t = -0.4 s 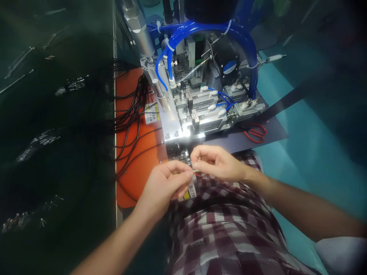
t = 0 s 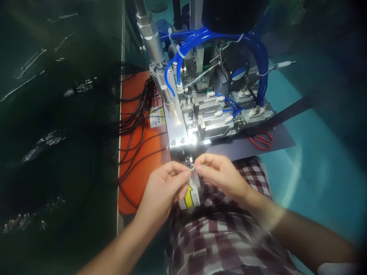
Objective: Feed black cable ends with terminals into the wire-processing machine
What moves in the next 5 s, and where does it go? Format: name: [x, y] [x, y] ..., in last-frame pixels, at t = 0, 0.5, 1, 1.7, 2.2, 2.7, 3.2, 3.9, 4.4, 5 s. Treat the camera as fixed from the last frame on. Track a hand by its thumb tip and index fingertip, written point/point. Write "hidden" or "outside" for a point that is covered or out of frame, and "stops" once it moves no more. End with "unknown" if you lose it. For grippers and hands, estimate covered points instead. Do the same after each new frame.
black cable with stripped wire ends: [128, 200] [128, 200] [129, 200] [128, 203] [123, 209] [124, 208] stops
left hand: [192, 171]/[189, 178] [193, 171]/[188, 177] [196, 177]/[191, 183] [193, 175]/[190, 181] [188, 169]/[185, 176] [186, 168]/[185, 175] [191, 173]/[188, 178] stops
right hand: [194, 167]/[196, 172] [195, 170]/[196, 175] [195, 173]/[198, 177] [192, 171]/[193, 176] [193, 163]/[195, 171] [188, 171]/[191, 174] [190, 173]/[195, 175] [188, 173]/[193, 176] [191, 175]/[193, 177] [195, 168]/[199, 174]

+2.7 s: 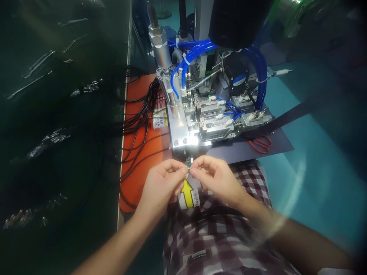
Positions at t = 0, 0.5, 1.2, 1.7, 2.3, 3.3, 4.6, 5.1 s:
black cable with stripped wire ends: [128, 203] [130, 203] [131, 201] [131, 200] [130, 202] [138, 195] [139, 191] [138, 192]
left hand: [188, 168]/[186, 174] [192, 172]/[189, 178] [191, 171]/[190, 178] [191, 172]/[191, 178] [192, 173]/[191, 180] [182, 166]/[191, 161] stops
right hand: [189, 171]/[192, 174] [192, 172]/[196, 175] [190, 172]/[194, 175] [192, 175]/[195, 177] [196, 167]/[200, 174] [194, 156]/[199, 164] [195, 156]/[198, 164] [197, 159]/[198, 163]

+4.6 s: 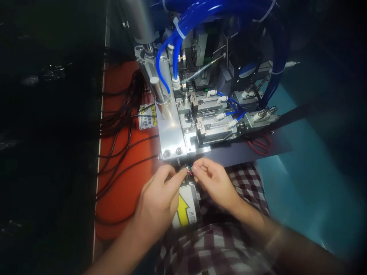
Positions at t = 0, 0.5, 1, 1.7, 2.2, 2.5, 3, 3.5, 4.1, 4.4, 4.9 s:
right hand: [191, 167]/[195, 175] [193, 169]/[195, 174] [192, 169]/[196, 175] [192, 167]/[194, 173] [192, 167]/[193, 172] [192, 166]/[194, 172] [191, 166]/[192, 172] [191, 169]/[196, 176] [193, 170]/[196, 176] [188, 168]/[189, 169] [191, 166]/[194, 173]

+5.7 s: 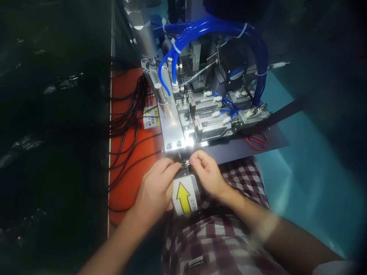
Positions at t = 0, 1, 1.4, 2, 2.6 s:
black cable with stripped wire ends: [123, 210] [121, 211] [121, 211] [117, 214] [114, 213]
left hand: [172, 173]/[182, 168] [170, 173]/[182, 168] [170, 173]/[183, 168] [163, 179]/[175, 170] [149, 191]/[166, 171]

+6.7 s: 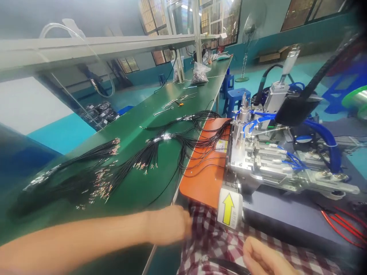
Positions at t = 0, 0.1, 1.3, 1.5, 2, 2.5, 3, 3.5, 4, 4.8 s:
black cable with stripped wire ends: [161, 194] [163, 193] [198, 179] [198, 178] [199, 178] [200, 177] [202, 175] [203, 176] [200, 178] [200, 178]
left hand: [185, 230]/[183, 236] [191, 204]/[195, 208] [238, 186]/[241, 183] [238, 185]/[240, 185] [238, 182]/[237, 184] [239, 179]/[238, 185] [242, 185]/[240, 191] [245, 192]/[240, 196] [241, 184]/[237, 190] [241, 186]/[238, 191]

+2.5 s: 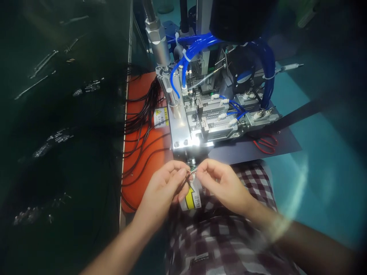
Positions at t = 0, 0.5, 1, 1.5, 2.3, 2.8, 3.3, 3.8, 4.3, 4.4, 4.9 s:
black cable with stripped wire ends: [129, 205] [130, 202] [132, 203] [130, 206] [132, 206] [131, 207] [134, 206] [133, 199] [135, 196] stops
left hand: [190, 169]/[191, 174] [195, 173]/[194, 180] [200, 182]/[196, 188] [193, 172]/[192, 179] [194, 173]/[193, 179] [192, 171]/[191, 179] [192, 171]/[193, 173] [184, 167]/[190, 164] [181, 168]/[192, 163] stops
right hand: [197, 174]/[200, 180] [198, 171]/[202, 175] [198, 174]/[201, 179] [195, 172]/[199, 176] [195, 173]/[199, 176] [196, 171]/[200, 178] [195, 166]/[199, 174] [196, 158]/[202, 167] stops

